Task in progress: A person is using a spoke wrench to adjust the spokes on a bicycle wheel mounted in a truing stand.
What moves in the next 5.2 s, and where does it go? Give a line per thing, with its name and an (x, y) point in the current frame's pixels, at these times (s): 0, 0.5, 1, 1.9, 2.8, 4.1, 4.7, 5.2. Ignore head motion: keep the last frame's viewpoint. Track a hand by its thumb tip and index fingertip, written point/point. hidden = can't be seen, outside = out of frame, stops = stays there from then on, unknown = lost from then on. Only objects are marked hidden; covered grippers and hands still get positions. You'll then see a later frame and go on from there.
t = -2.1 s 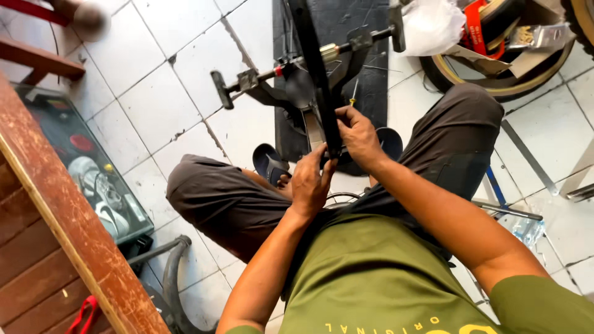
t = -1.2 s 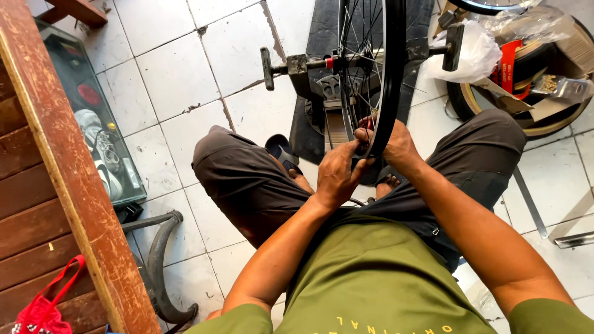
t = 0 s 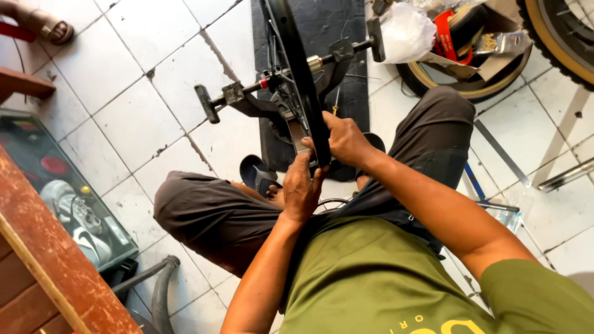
small red spoke wrench: (315, 138) (314, 138) (322, 129) hidden hidden (312, 136) (316, 132) (361, 82)
left hand: (327, 166)/(316, 153) (318, 171)/(309, 161) (317, 166)/(312, 152) (321, 165)/(312, 158) (321, 165)/(315, 145) (322, 167)/(315, 154) (324, 166)/(317, 153) (262, 151)/(250, 132)
right hand: (300, 145)/(313, 136) (308, 146)/(311, 135) (313, 131)/(318, 130) (304, 143)/(313, 136) (307, 135)/(312, 130) (300, 145)/(316, 130) (304, 143)/(313, 132) (349, 90)/(355, 78)

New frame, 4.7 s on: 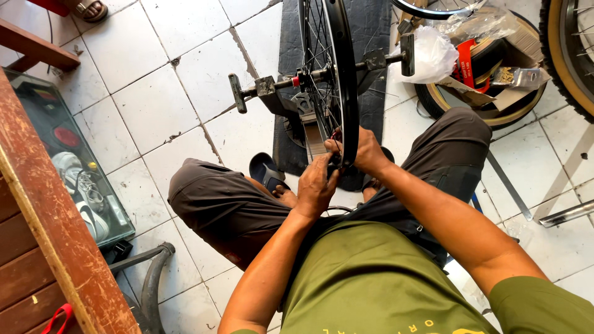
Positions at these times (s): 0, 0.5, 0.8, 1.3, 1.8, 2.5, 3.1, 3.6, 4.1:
small red spoke wrench: (336, 135) (391, 91) hidden hidden hidden hidden hidden hidden hidden
left hand: (338, 169)/(333, 156) (288, 143)/(279, 124) (295, 136)/(293, 130) (264, 111)/(249, 91) (238, 47)/(232, 68) (288, 164)/(281, 135) (261, 60)/(260, 59) (285, 171)/(275, 157) (276, 54)/(266, 35)
right hand: (323, 145)/(332, 136) (379, 96)/(385, 87) (413, 95)/(399, 82) (384, 71)/(389, 73) (360, 26)/(367, 35) (388, 117)/(380, 97) (410, 26)/(422, 51) (385, 133)/(375, 116) (373, 42)/(369, 42)

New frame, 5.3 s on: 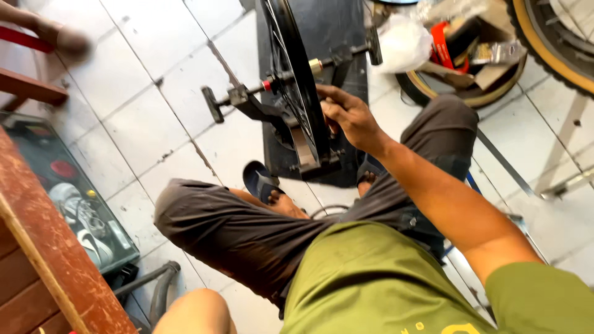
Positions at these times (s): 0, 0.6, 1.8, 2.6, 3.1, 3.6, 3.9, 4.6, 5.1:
black spoked bicycle wheel with red and gold hub: (293, 75) (291, 79) (303, 83) (302, 83) (301, 80) (296, 79) (305, 76) stops
left hand: (221, 285)/(205, 296) (319, 135)/(308, 125) (302, 109)/(294, 80) (322, 169)/(314, 159) (319, 168)/(313, 162) (318, 170)/(310, 167) (301, 152)/(297, 149) (318, 174)/(303, 175) (317, 170)/(302, 176)
right hand: (327, 106)/(314, 92) (337, 135)/(336, 136) (331, 170)/(327, 161) stops

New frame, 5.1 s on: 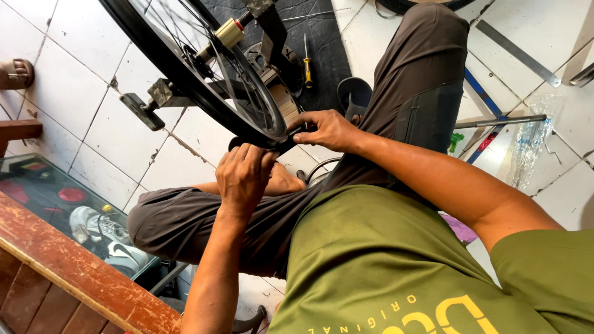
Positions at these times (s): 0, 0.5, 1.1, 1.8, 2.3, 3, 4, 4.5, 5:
black spoked bicycle wheel with red and gold hub: (204, 50) (205, 50) (207, 52) (205, 50) (207, 54) (206, 53) (204, 49) (219, 51) (235, 33)
left hand: (273, 150)/(261, 160) (272, 149)/(263, 156) (270, 152)/(260, 154) (272, 152)/(258, 159) (271, 152)/(258, 157) (235, 132)/(219, 117) (210, 133)/(199, 114) (261, 107)/(260, 101) (273, 112)/(273, 106)
right hand: (293, 138)/(288, 127) (292, 138)/(287, 127) (292, 139)/(287, 128) (292, 139)/(286, 127) (291, 138)/(287, 128) (293, 138)/(289, 128) (293, 140)/(288, 128) (329, 99)/(314, 94) (295, 83)/(295, 86)

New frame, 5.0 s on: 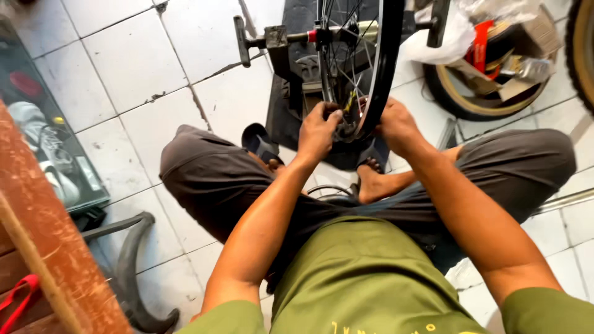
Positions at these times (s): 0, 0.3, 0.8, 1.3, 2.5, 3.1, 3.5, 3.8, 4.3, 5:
small red spoke wrench: (363, 103) (348, 109) (343, 102) (344, 110) (353, 115) (352, 112) (350, 116) (350, 114) (347, 119) (348, 113)
left hand: (343, 114)/(340, 110) (335, 105)/(339, 106) (339, 108)/(340, 107) (349, 115)/(348, 102) (353, 104)/(343, 114) (339, 102)/(340, 93) (339, 102)/(341, 92) (338, 101)/(341, 93) (343, 106)/(339, 110) (342, 109)/(332, 110)
right hand: (378, 101)/(370, 104) (348, 106)/(347, 99) (339, 106)/(340, 96) (342, 107)/(343, 106) (346, 114)/(347, 112) (344, 113)/(350, 111) (339, 115)/(344, 114) (340, 115)/(345, 113) (338, 117)/(342, 117) (342, 114)/(343, 114)

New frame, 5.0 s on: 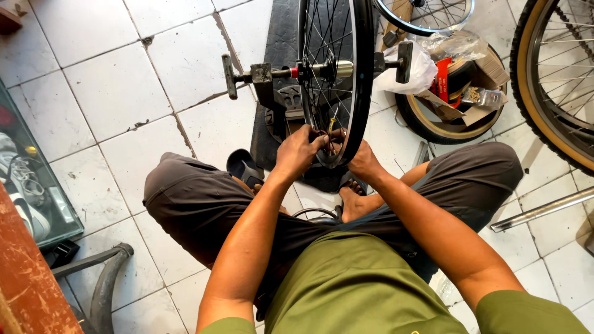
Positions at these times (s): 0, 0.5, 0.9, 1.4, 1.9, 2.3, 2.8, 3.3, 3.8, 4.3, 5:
left hand: (327, 137)/(317, 138) (320, 121)/(314, 122) (324, 129)/(322, 128) (319, 123)/(323, 125) (323, 125)/(323, 126) (323, 128)/(324, 126) (325, 131)/(333, 129) (328, 134)/(331, 132) (312, 119)/(311, 117) (319, 126)/(323, 120) (319, 127)/(324, 121)
right hand: (328, 142)/(328, 141) (327, 133)/(329, 133) (324, 142)/(332, 143) (318, 142)/(326, 125) (320, 141)/(327, 127) (321, 140)/(326, 132) (328, 140)/(332, 133) (325, 144)/(328, 133) (318, 146)/(321, 132) (328, 138)/(333, 126) (324, 143)/(330, 127)

